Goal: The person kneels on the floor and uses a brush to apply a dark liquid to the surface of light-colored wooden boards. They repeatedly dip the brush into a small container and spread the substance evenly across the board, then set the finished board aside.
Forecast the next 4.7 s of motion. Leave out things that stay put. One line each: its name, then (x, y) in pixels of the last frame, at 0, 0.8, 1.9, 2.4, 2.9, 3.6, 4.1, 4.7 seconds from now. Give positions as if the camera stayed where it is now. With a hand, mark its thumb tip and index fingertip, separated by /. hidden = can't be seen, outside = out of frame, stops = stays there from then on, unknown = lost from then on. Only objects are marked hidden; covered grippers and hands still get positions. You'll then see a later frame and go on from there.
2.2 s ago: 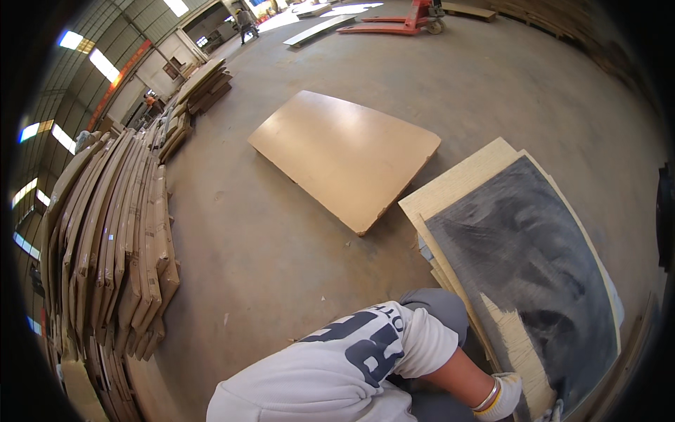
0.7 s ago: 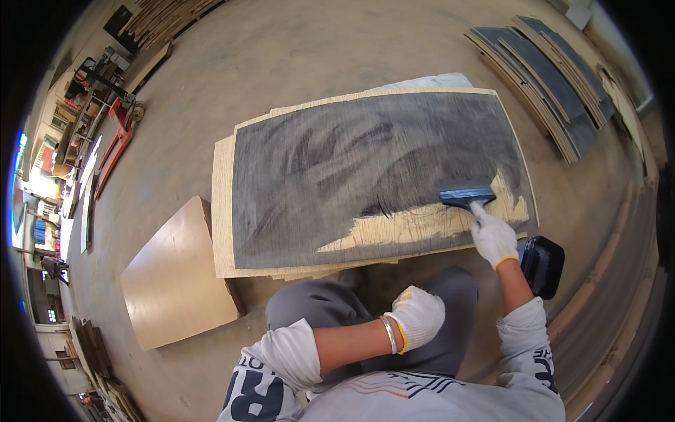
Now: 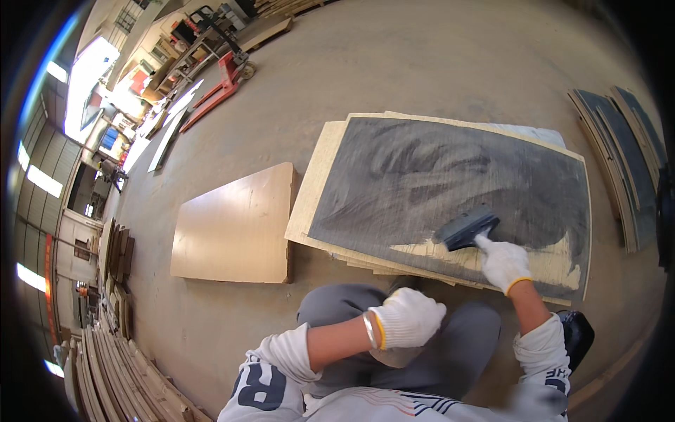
wide blue brush: (470, 231) (470, 150) (447, 260) (428, 262) (454, 269) (521, 266) (481, 270) (563, 281)
left hand: (427, 326)/(426, 314) (318, 191)/(310, 181) (323, 173)/(317, 163) stops
right hand: (490, 252)/(483, 236) (474, 170)/(475, 157) (447, 292)/(453, 278) (432, 291)/(438, 279) (445, 300)/(456, 287) (522, 290)/(525, 279) (486, 301)/(487, 287) (563, 315)/(568, 292)

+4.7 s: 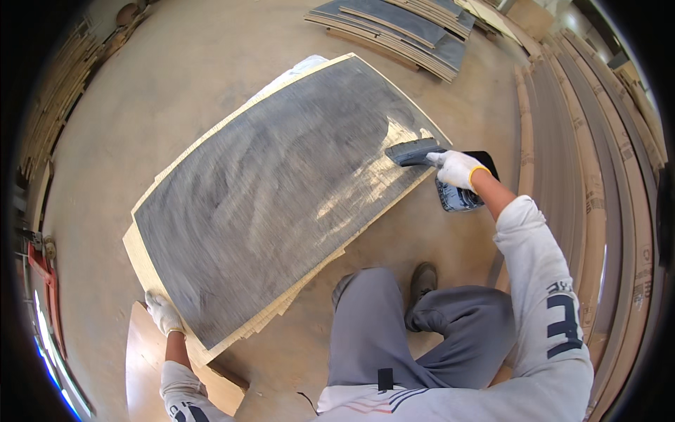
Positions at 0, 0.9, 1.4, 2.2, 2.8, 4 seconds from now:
wide blue brush: (416, 154) (384, 180) (408, 126) (400, 155) (382, 176) (496, 162)
left hand: (156, 296)/(147, 293) (173, 342)/(165, 335) (175, 332)/(170, 326) (179, 341)/(170, 335) (178, 348)/(169, 343) (175, 343)/(168, 337)
right hand: (445, 173)/(428, 156) (413, 200)/(404, 196) (438, 136)/(419, 131) (442, 144)/(412, 144) (428, 164)/(401, 170) (510, 182)/(504, 169)

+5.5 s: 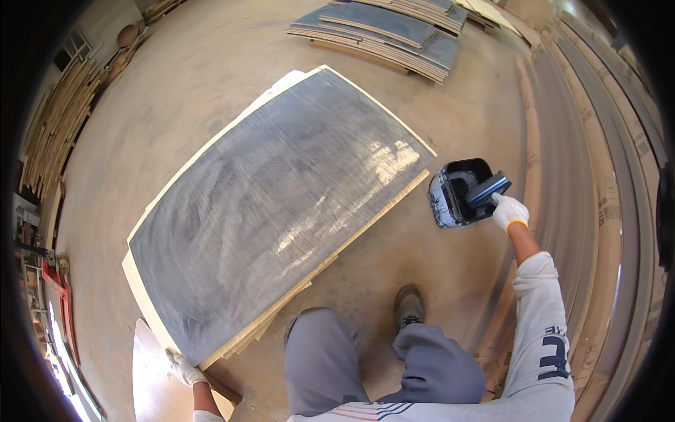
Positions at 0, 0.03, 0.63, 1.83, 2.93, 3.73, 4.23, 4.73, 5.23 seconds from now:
wide blue brush: (487, 190) (493, 191) (478, 164) (366, 189) (429, 156) (439, 148) (446, 144) (401, 151) (426, 157)
right hand: (504, 208)/(501, 198) (505, 210)/(501, 196) (494, 204)/(491, 178) (395, 207)/(387, 195) (454, 173)/(444, 162) (461, 157)/(455, 153) (466, 158)/(459, 149) (426, 168)/(418, 160) (449, 168)/(440, 160)

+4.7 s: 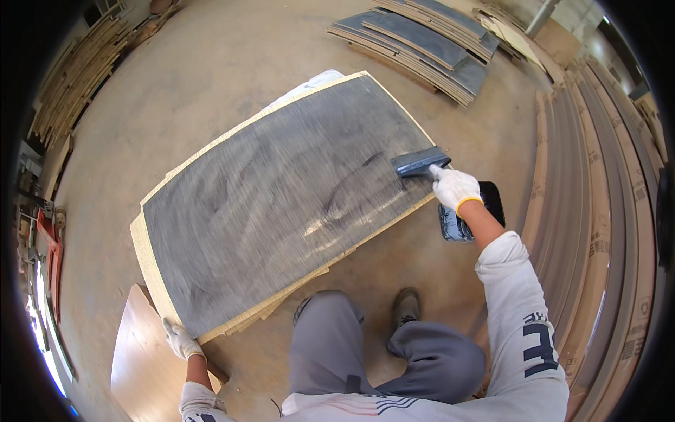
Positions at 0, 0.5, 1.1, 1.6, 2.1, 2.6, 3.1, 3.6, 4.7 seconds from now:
wide blue brush: (423, 164) (444, 172) (406, 211) (407, 202) (421, 197) (333, 207) (332, 229) (349, 215) (354, 244)
right hand: (443, 182)/(436, 173) (463, 185)/(455, 177) (430, 226)/(424, 219) (431, 215)/(420, 206) (456, 212)/(441, 204) (366, 215)/(353, 211) (355, 248)/(355, 238) (368, 229)/(372, 227) (383, 263)/(372, 250)

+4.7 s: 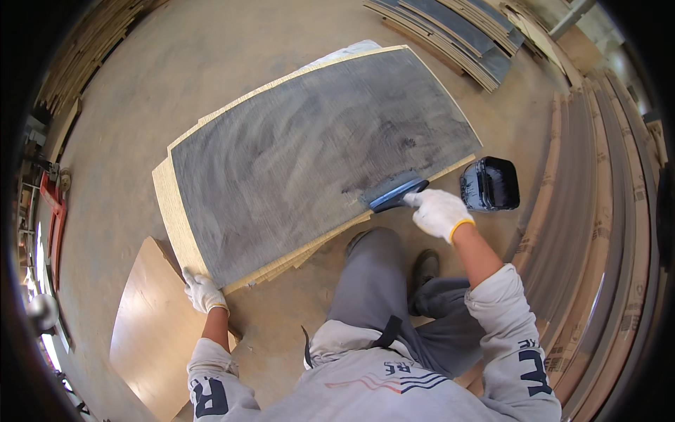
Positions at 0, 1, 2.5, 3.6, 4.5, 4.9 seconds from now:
wide blue brush: (397, 193) (342, 201) (438, 174) (495, 173) (512, 174) (454, 100)
right hand: (424, 211)/(411, 201) (364, 226)/(356, 216) (454, 188)/(447, 183) (508, 193)/(500, 182) (513, 192)/(515, 183) (448, 112)/(444, 107)

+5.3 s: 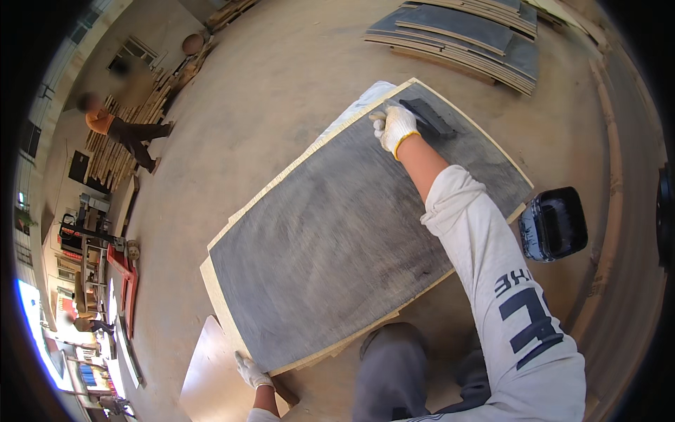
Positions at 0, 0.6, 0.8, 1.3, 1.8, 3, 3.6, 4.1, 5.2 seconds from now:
wide blue brush: (422, 117) (431, 92) (427, 97) (397, 218) (586, 223) (557, 216) hidden hidden hidden
dark-coated wood veneer sheet: (353, 227) (353, 227) (353, 227) (353, 227) (353, 227) (353, 227) (344, 229) (356, 253) (402, 206)
left hand: (244, 358)/(234, 351) (245, 352)/(238, 346) (245, 355)/(237, 349) (243, 354)/(234, 347) (237, 350)/(230, 343) (247, 349)/(245, 341) (245, 354)/(252, 353) (251, 359)/(264, 357) (236, 365)/(250, 328)
right hand: (387, 103)/(382, 103) (394, 79)/(390, 74) (391, 82)/(387, 77) (400, 251)/(385, 248) (581, 262)/(589, 246) (544, 229)/(542, 226) (508, 182)/(519, 177) (535, 224)/(521, 216) (560, 227)/(560, 199)

